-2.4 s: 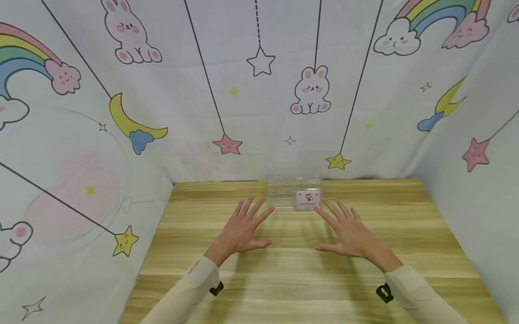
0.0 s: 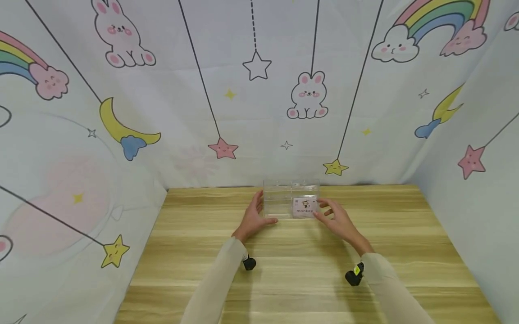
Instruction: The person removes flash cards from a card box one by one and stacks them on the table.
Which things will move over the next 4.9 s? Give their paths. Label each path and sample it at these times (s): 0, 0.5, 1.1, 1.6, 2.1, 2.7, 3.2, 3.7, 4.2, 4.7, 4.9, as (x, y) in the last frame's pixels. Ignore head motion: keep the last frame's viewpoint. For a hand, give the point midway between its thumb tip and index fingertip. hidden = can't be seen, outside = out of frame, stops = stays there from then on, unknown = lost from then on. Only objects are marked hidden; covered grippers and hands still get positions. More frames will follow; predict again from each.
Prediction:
pink monkey flash card: (305, 207) (305, 207) (304, 205) (304, 205) (304, 207) (303, 208) (307, 204) (310, 214) (311, 233) (311, 239) (311, 240)
right hand: (310, 205) (309, 203) (309, 202) (309, 203) (310, 204) (306, 204) (308, 199) (309, 207) (311, 225) (309, 233) (308, 234)

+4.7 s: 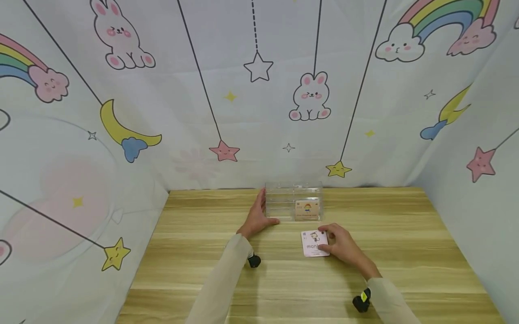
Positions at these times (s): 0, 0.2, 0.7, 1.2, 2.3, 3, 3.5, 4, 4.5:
right hand: (312, 236) (311, 238) (311, 240) (311, 240) (312, 227) (311, 210) unknown

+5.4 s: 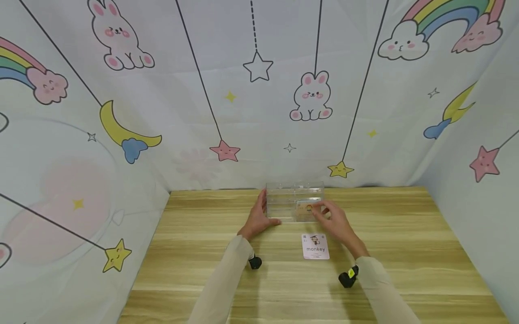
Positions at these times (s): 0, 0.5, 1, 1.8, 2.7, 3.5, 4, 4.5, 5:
peach flash card with child picture: (308, 212) (313, 212) (315, 221) (315, 243) (316, 246) stops
right hand: (307, 208) (311, 208) (312, 215) (313, 232) (313, 237) (312, 238) (312, 241) (313, 234) (314, 215)

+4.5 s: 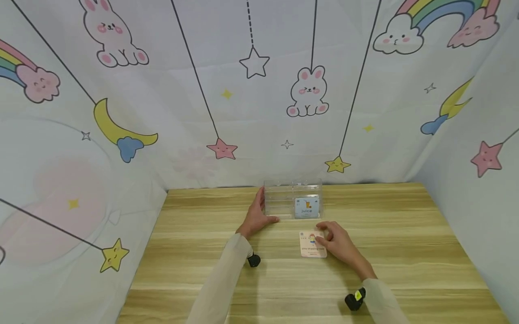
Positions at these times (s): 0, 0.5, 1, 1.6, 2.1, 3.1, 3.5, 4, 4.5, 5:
light blue juice flash card: (307, 207) (307, 207) (307, 207) (306, 208) (306, 208) (306, 210) (305, 210) (306, 209) (310, 210) (315, 215)
right hand: (311, 231) (312, 212) (312, 208) (311, 207) (310, 207) (308, 210) (305, 212) (305, 209) (308, 206) (313, 209)

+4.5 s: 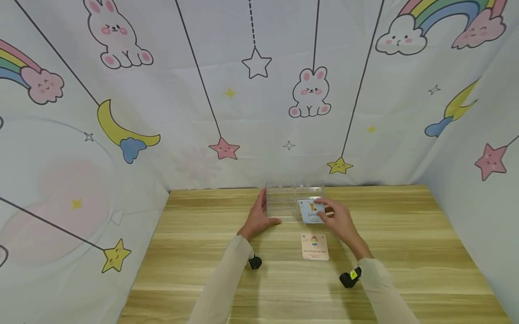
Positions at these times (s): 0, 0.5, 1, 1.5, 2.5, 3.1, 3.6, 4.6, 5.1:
light blue juice flash card: (312, 212) (317, 216) (315, 228) (315, 240) (315, 245) stops
right hand: (310, 207) (315, 210) (314, 221) (313, 232) (313, 238) (312, 238) (312, 239) (312, 232) (310, 217)

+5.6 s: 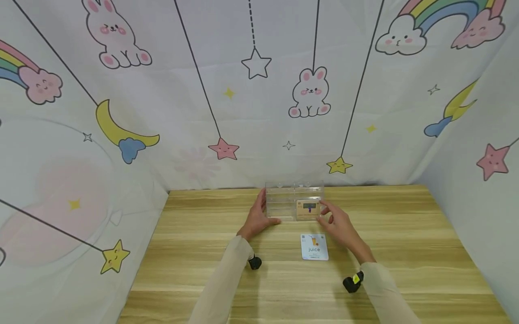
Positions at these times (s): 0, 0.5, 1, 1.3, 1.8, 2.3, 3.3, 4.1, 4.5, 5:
orange flash card with blackboard picture: (308, 210) (308, 210) (308, 209) (308, 209) (308, 211) (308, 212) (312, 208) (316, 226) (315, 236) (315, 242)
right hand: (312, 208) (312, 208) (312, 208) (313, 208) (313, 208) (308, 209) (310, 206) (313, 219) (313, 228) (313, 232)

